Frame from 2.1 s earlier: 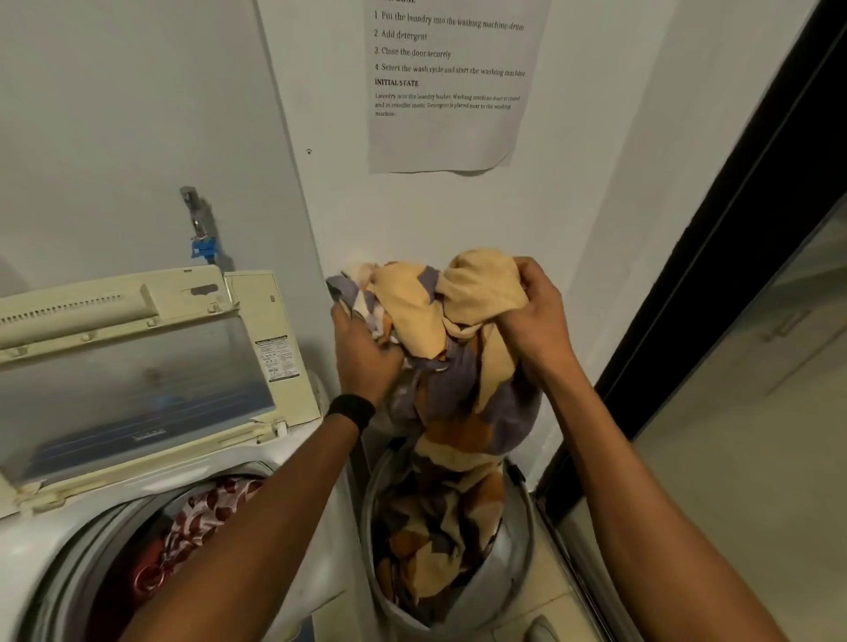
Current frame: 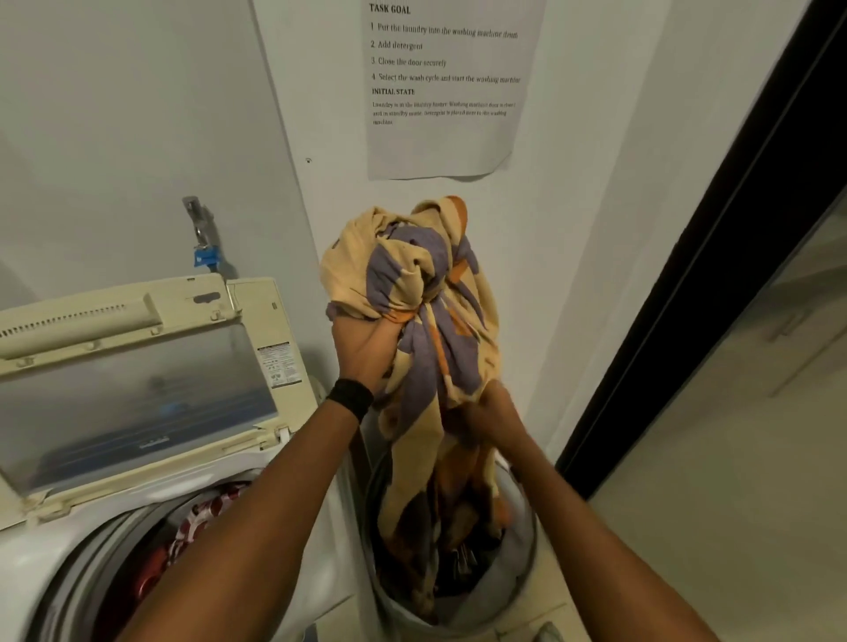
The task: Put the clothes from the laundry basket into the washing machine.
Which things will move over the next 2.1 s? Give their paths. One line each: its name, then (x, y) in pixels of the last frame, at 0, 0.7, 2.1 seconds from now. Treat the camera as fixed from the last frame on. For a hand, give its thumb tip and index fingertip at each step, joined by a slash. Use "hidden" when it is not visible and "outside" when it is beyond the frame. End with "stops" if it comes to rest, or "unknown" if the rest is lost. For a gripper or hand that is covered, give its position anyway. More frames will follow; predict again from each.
yellow, purple and orange patterned sheet: (426, 351) (452, 358) (476, 323)
left hand: (405, 305)/(384, 296) (474, 358)/(417, 296) (470, 339)/(459, 300)
right hand: (449, 396)/(455, 381) (476, 282)/(473, 268) unknown

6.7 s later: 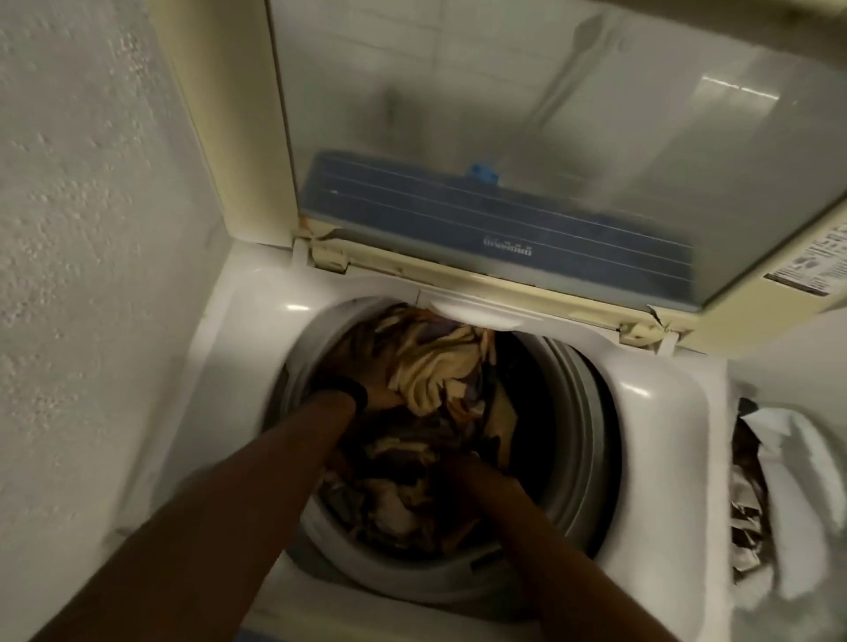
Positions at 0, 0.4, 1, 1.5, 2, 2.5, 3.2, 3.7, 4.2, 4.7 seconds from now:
yellow, purple and orange patterned sheet: (423, 410) (423, 422) (424, 419) (458, 405) stops
brown and white leaf-print cloth: (748, 503) (748, 503) (748, 503) (748, 503) (748, 503) (748, 503) (767, 524) outside outside outside
left hand: (428, 397)/(401, 328) (404, 441)/(416, 350) (419, 402)/(403, 356) (545, 470)/(546, 369) outside (773, 504)/(761, 480) (770, 477)/(756, 494) outside outside outside
right hand: (440, 471)/(439, 448) (446, 445)/(440, 362) (454, 420)/(449, 374) (580, 505)/(616, 400) outside (817, 527)/(794, 512) (758, 545)/(781, 497) outside outside outside

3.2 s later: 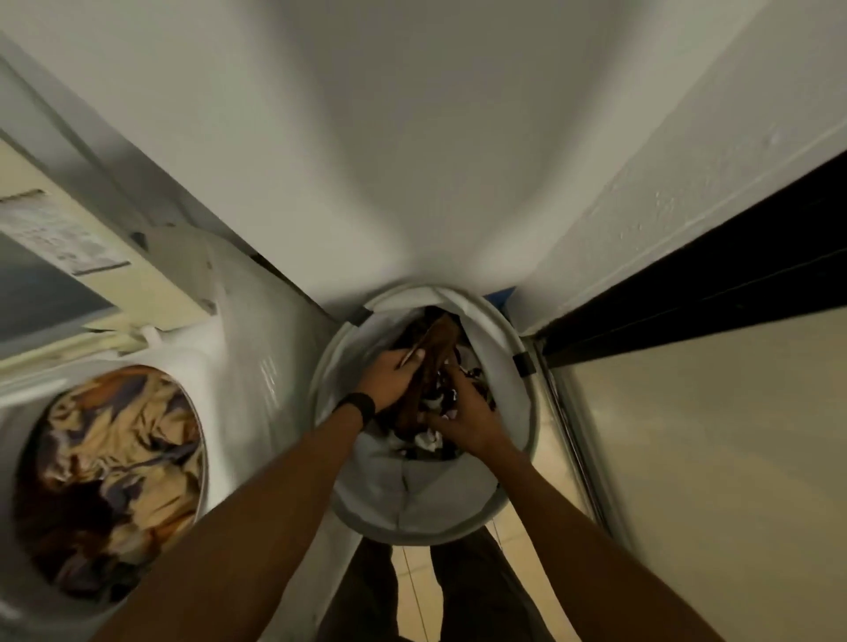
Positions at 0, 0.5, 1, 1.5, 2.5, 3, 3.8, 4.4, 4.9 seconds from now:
brown and white leaf-print cloth: (434, 390) (426, 438) (424, 432) (419, 450) (427, 459) (416, 447) (418, 457) (416, 429) (390, 413)
left hand: (422, 352)/(427, 369) (413, 361)/(427, 348) (350, 321)/(362, 305) (296, 249)/(327, 272) (387, 283)/(381, 277) (350, 266)/(358, 267) (391, 286)/(389, 263) (367, 263)/(342, 248) (266, 231)/(238, 225)
right hand: (421, 414)/(439, 362) (433, 384)/(418, 329) (434, 298)/(427, 296) (409, 326)/(435, 357) (402, 291)/(417, 325) (433, 323)/(434, 356) (384, 296)/(397, 317) (394, 291)/(437, 316) (449, 316)/(478, 345)

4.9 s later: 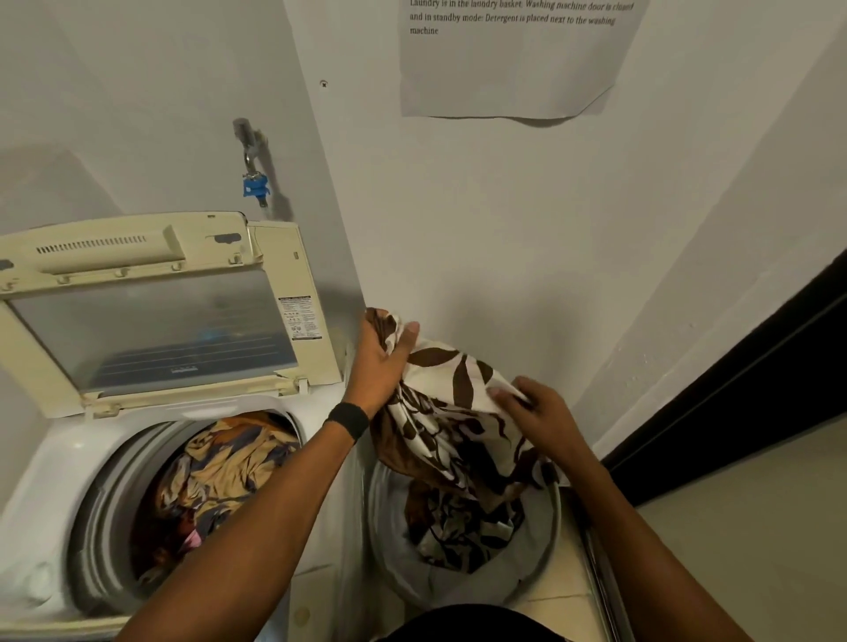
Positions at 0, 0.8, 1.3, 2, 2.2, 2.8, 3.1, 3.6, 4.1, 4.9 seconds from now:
brown and white leaf-print cloth: (453, 430) (461, 437) (447, 435) (453, 418) (463, 419) (449, 385) (472, 426) (465, 408) (467, 394) (463, 391)
left hand: (416, 322)/(398, 321) (467, 354)/(453, 338) (400, 324)/(407, 324) (404, 319)/(406, 323) (473, 354)/(448, 318) (433, 283)/(444, 284) (472, 361)/(461, 298) (457, 329)/(448, 322) (474, 358)/(445, 306) (421, 338)/(409, 319)
right hand: (492, 387)/(508, 410) (470, 367)/(460, 356) (474, 393)/(479, 402) (500, 366)/(504, 376) (496, 310)/(489, 320) (416, 440)/(436, 396) (452, 386)/(455, 356) (457, 448)/(459, 396) (456, 352)/(452, 316) (485, 317)/(479, 299)

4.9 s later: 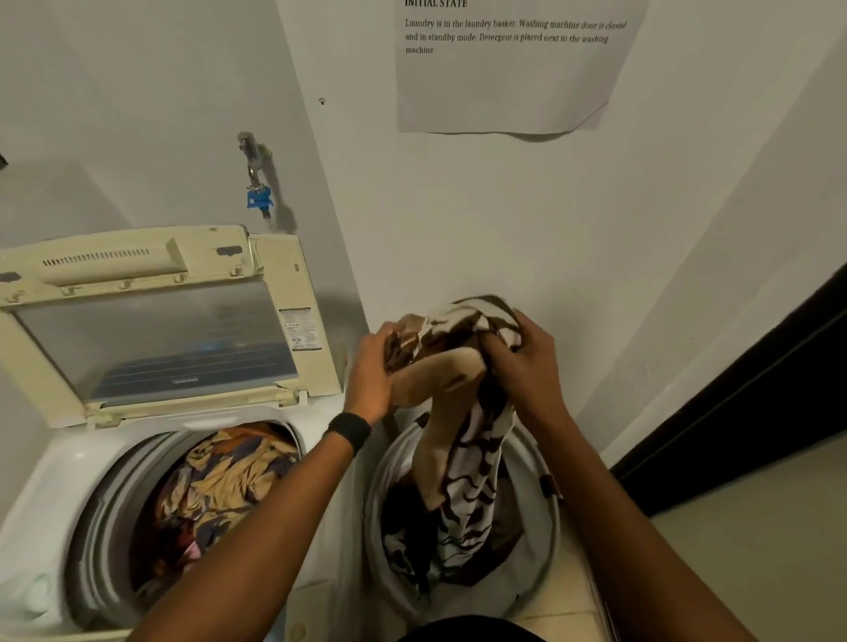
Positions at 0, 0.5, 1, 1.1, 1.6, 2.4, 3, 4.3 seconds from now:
brown and white leaf-print cloth: (461, 404) (447, 404) (443, 401) (448, 398) (429, 379) (451, 394) (446, 385) (442, 352)
left hand: (419, 351)/(408, 331) (427, 333)/(418, 314) (401, 347)/(391, 320) (423, 350)/(416, 317) (414, 325)/(398, 308) (441, 343)/(421, 324) (406, 342)/(378, 328) (457, 384)/(435, 343)
right hand: (482, 330)/(476, 312) (474, 330)/(454, 337) (453, 352)/(447, 333) (451, 340)/(451, 321) (435, 391)/(477, 348) (448, 336)/(449, 314) (476, 357)/(477, 327) (451, 344)/(455, 322)

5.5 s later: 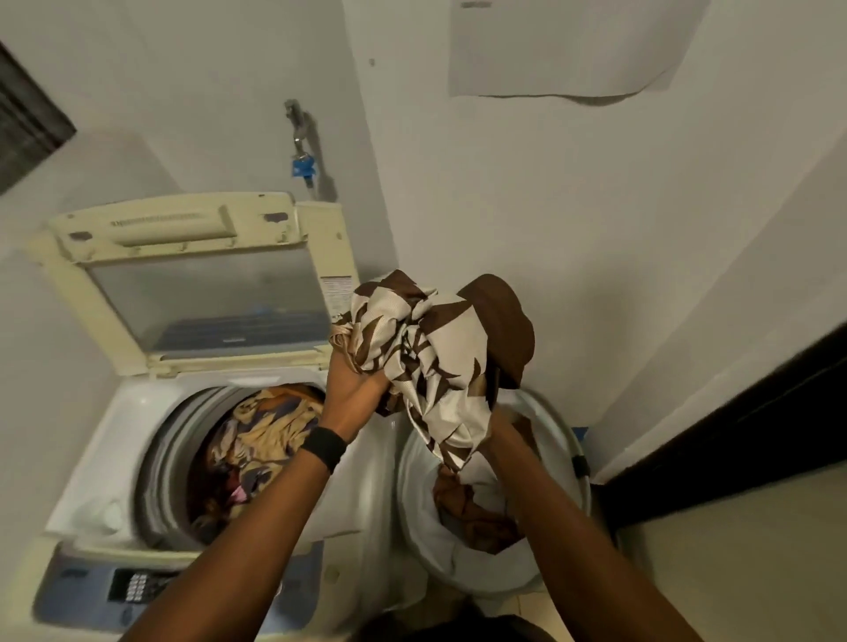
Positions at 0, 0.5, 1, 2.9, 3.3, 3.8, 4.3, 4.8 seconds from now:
brown and white leaf-print cloth: (437, 357) (261, 380) (257, 431) (255, 486) (249, 479) stops
left hand: (405, 353)/(383, 326) (216, 389)/(203, 369) (215, 442)/(209, 404) (240, 490)/(239, 458) (279, 432)/(283, 417) (434, 427)/(432, 424) (491, 471)/(490, 475) (505, 494)/(504, 496)

